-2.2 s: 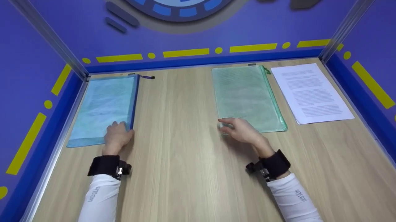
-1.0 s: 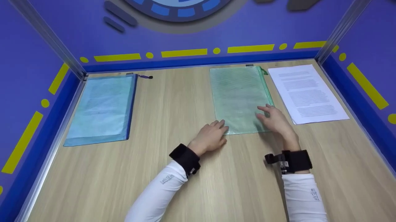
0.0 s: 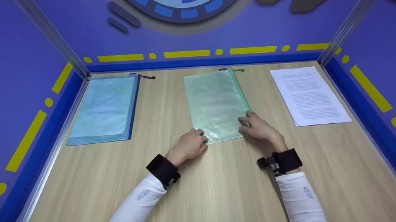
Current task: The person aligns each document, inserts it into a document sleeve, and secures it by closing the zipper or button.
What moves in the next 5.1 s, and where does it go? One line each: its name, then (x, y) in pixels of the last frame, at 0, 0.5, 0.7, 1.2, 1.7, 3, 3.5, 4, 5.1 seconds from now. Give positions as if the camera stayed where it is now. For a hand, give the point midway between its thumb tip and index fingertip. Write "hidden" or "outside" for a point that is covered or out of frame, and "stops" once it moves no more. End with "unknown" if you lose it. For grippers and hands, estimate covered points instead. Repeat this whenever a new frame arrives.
green mesh zipper pouch: (219, 105) (211, 107) (211, 107) (212, 108) (213, 108) (208, 109) (211, 110) (208, 119) (211, 123)
left hand: (210, 145) (207, 131) (207, 129) unknown
right hand: (242, 124) (242, 118) (245, 117) (250, 113) (248, 118) (242, 113) (244, 112) (242, 114) (243, 110)

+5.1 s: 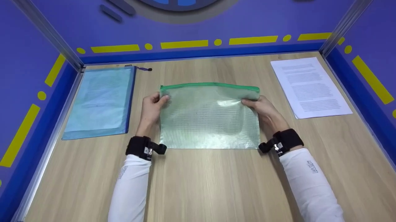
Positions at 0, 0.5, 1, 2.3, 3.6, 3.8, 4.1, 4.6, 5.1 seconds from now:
left hand: (171, 98) (170, 96) (175, 94) (192, 103) (190, 106) (190, 106) (190, 105) (191, 105) (187, 104)
right hand: (242, 103) (250, 96) (243, 99) (201, 107) (206, 103) (207, 101) (210, 98) (215, 95) (223, 91)

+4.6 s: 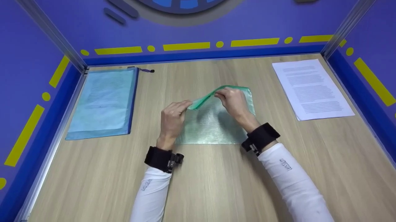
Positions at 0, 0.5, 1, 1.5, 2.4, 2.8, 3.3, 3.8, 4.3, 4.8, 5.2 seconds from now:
green mesh zipper pouch: (213, 117) (214, 117) (214, 118) (215, 118) (212, 118) (214, 118) (215, 121) (214, 127) (208, 117) (210, 109) (211, 107)
left hand: (193, 106) (189, 105) (185, 106) (182, 105) (175, 104) (179, 105) (181, 106) (179, 103) (172, 101) (186, 111) (194, 112)
right hand: (217, 96) (225, 93) (235, 92) (251, 92) (266, 93) (259, 93) (237, 100) (235, 106) (241, 100) (246, 102) (243, 105)

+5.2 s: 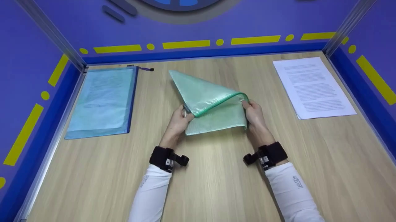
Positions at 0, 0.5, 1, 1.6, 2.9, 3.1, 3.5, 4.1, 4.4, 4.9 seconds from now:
green mesh zipper pouch: (210, 105) (205, 108) (205, 110) (205, 109) (206, 101) (206, 101) (206, 101) (195, 101) (191, 101) (191, 101)
left hand: (194, 111) (187, 114) (183, 118) (193, 132) (194, 133) (193, 135) (192, 134) (180, 131) (174, 129) (175, 129)
right hand: (244, 104) (237, 107) (236, 109) (224, 127) (227, 115) (230, 123) (229, 126) (216, 125) (211, 125) (228, 116)

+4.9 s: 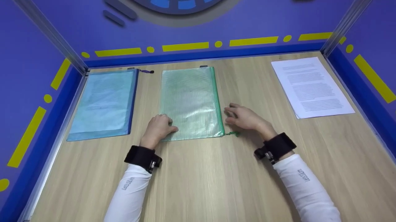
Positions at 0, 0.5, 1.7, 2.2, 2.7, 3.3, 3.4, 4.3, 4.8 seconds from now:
stack of printed white paper: (311, 86) (311, 86) (304, 87) (283, 91) (269, 93) (262, 95) (262, 94) (260, 94) (259, 94)
left hand: (175, 130) (175, 131) (174, 131) (175, 132) (175, 132) (177, 129) (180, 127) (241, 128) (249, 130)
right hand: (227, 116) (259, 107) (293, 105) (271, 110) (257, 113) (256, 112) (260, 110) (281, 111) (285, 107)

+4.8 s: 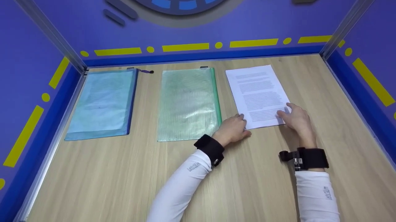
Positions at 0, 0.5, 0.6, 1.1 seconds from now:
right hand: (285, 109) (293, 102) stops

